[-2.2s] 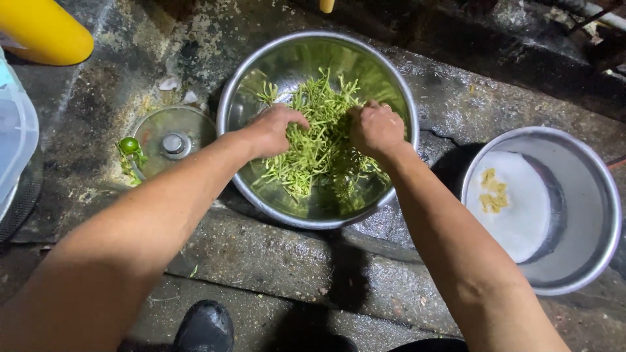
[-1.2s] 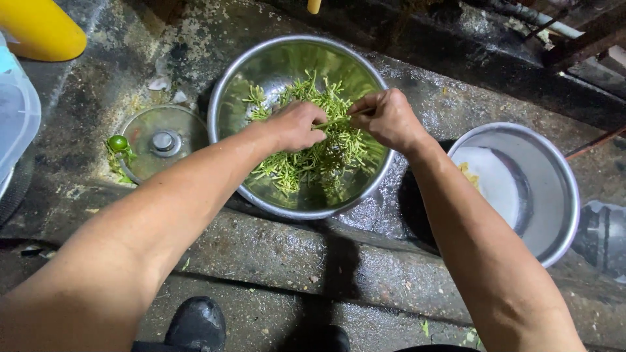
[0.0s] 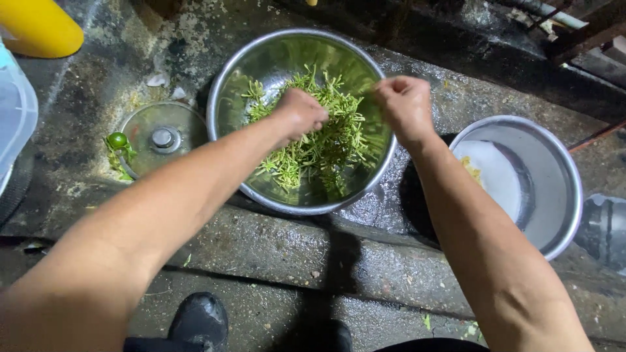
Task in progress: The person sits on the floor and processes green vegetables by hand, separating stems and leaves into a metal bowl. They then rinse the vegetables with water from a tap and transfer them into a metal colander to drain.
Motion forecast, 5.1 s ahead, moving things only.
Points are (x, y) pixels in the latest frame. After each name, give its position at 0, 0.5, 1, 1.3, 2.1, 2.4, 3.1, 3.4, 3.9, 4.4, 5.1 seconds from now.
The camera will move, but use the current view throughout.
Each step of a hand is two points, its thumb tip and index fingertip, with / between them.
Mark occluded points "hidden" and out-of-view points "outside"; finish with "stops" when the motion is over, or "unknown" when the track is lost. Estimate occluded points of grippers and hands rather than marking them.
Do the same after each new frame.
bunch of green vegetable stems and buds: (313, 135) (306, 143) (307, 140) (302, 129) (310, 134) (312, 133) (302, 125) (309, 140) (300, 131) (302, 150) (305, 129)
left hand: (320, 120)/(322, 121) (317, 101)/(321, 95) (334, 80)/(331, 81) (345, 124)/(343, 125) (300, 121)/(310, 127) (308, 117)/(319, 119) (351, 155)/(357, 156) (312, 121)/(325, 118) (333, 154)/(336, 149) (315, 106)/(320, 100) (275, 110)/(262, 100)
right hand: (375, 90)/(367, 94) (322, 109)/(318, 107) (341, 96)/(342, 111) (378, 70)/(370, 75) (342, 126)/(340, 117) (345, 111)/(343, 91) (367, 87)/(359, 97) (341, 122)/(330, 114) (355, 99)/(344, 100) (317, 111)/(312, 111) (341, 115)/(348, 106)

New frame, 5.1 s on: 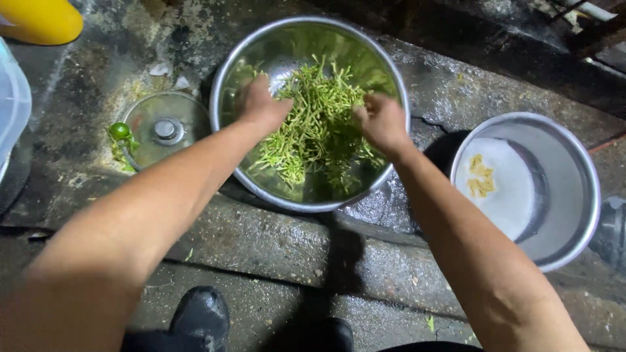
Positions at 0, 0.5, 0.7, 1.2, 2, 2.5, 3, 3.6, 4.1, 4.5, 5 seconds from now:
bunch of green vegetable stems and buds: (315, 122) (321, 110) (321, 103) (319, 119) (315, 121) (315, 139) (317, 129) (313, 148) (315, 133) (313, 113) (315, 116)
left hand: (285, 102)/(271, 90) (306, 106)/(291, 79) (305, 74)/(302, 56) (281, 125)/(297, 77) (266, 131)/(262, 133) (310, 120)/(313, 126) (303, 106)/(306, 114) (319, 111)/(322, 122) (311, 109)/(315, 95) (286, 151)/(268, 129) (296, 115)/(290, 86)
right hand: (353, 108)/(360, 99) (342, 119)/(351, 103) (357, 112)/(360, 95) (354, 121)/(362, 95) (325, 136)/(318, 128) (345, 107)/(334, 118) (354, 115)/(352, 109) (351, 108)/(334, 117) (358, 105)/(361, 93) (326, 144)/(352, 121) (338, 125)/(315, 113)

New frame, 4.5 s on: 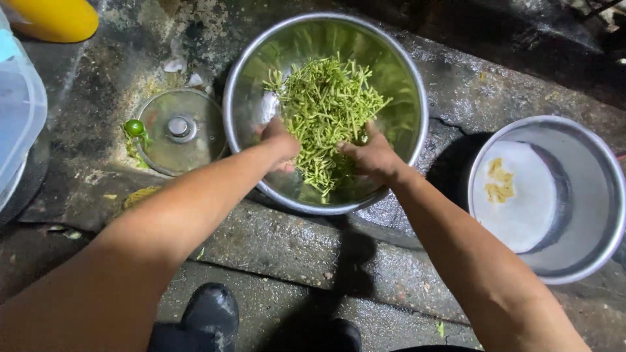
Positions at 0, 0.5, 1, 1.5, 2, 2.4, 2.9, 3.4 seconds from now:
bunch of green vegetable stems and buds: (326, 112) (327, 117) (326, 127) (324, 128) (326, 143) (329, 135) (331, 131) (330, 112)
left hand: (297, 152)/(280, 128) (309, 116)/(303, 85) (308, 102)/(309, 94) (321, 105)/(313, 99) (334, 121)/(327, 133) (330, 106)/(329, 101) (315, 98)/(319, 103) (335, 118)/(303, 97)
right hand: (338, 146)/(365, 122) (352, 128)/(328, 114) (326, 140)/(324, 133) (329, 145)/(326, 141) (347, 127)/(342, 129) (352, 118)/(358, 96) (374, 104)/(365, 103) (342, 127)/(364, 107)

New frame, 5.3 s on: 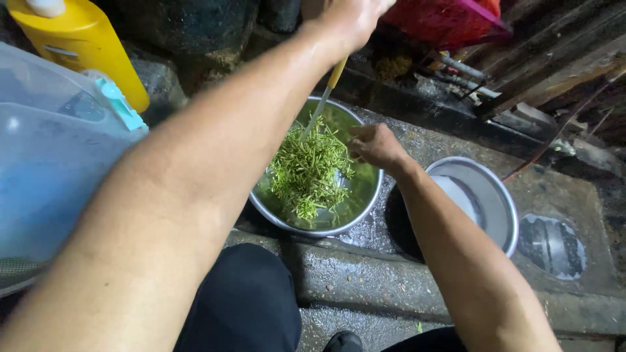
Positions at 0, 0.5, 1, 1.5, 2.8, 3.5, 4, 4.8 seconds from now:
bunch of green vegetable stems and buds: (308, 168) (308, 168) (305, 174) (290, 181) (294, 174) (280, 179) (289, 178) (295, 166)
right hand: (348, 144)/(348, 131) (313, 107)/(310, 108) (291, 177)/(302, 147) (287, 197)/(284, 159) (319, 179)/(296, 155) (299, 207)/(274, 180) (293, 190)/(289, 155) (282, 176)/(285, 132)

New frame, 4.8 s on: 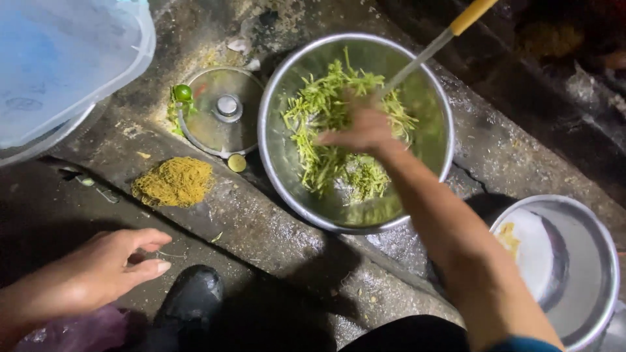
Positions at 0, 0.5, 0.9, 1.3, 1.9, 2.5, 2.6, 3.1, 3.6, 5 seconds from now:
bunch of green vegetable stems and buds: (342, 132) (343, 143) (332, 140) (343, 145) (334, 156) (327, 146) (321, 140) (315, 143) (347, 145) (345, 163)
left hand: (164, 268)/(169, 240) (162, 269)/(166, 242) (161, 275)/(164, 246) (161, 277)/(165, 248) (159, 274)/(164, 247) (167, 278)/(171, 249) (173, 269)/(178, 240) (169, 268)/(175, 238) (167, 271)/(172, 242) (365, 117)/(330, 110)
right hand: (321, 140)/(347, 84) (340, 151)/(353, 113) (345, 153)/(332, 108) (318, 148)/(318, 111) (341, 172)/(331, 126) (319, 144)/(327, 131) (316, 181)/(312, 129) (333, 174)/(321, 138) (338, 138)/(335, 113) (367, 136)/(374, 126)

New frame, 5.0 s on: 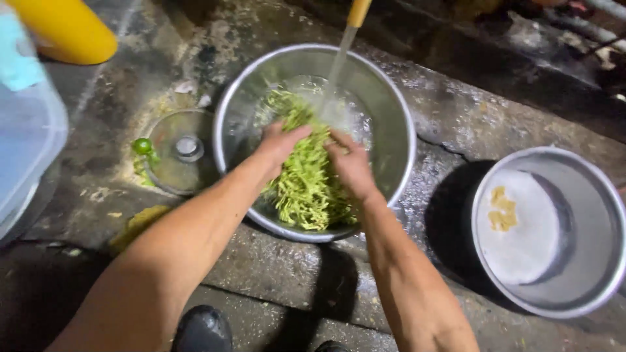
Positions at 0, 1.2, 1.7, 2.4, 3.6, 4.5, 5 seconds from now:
bunch of green vegetable stems and buds: (308, 171) (304, 159) (306, 162) (311, 143) (298, 161) (298, 160) (307, 172)
left hand: (311, 123)/(281, 124) (301, 118)/(274, 110) (310, 116)/(272, 110) (279, 186)/(276, 150) (294, 154)/(288, 119) (272, 164)/(275, 135) (325, 94)/(324, 98)
right hand: (320, 140)/(326, 128) (328, 148)/(351, 135) (346, 150)/(357, 137) (320, 158)/(336, 124) (312, 164)/(320, 135) (312, 159)/(320, 143) (319, 93)/(317, 89)

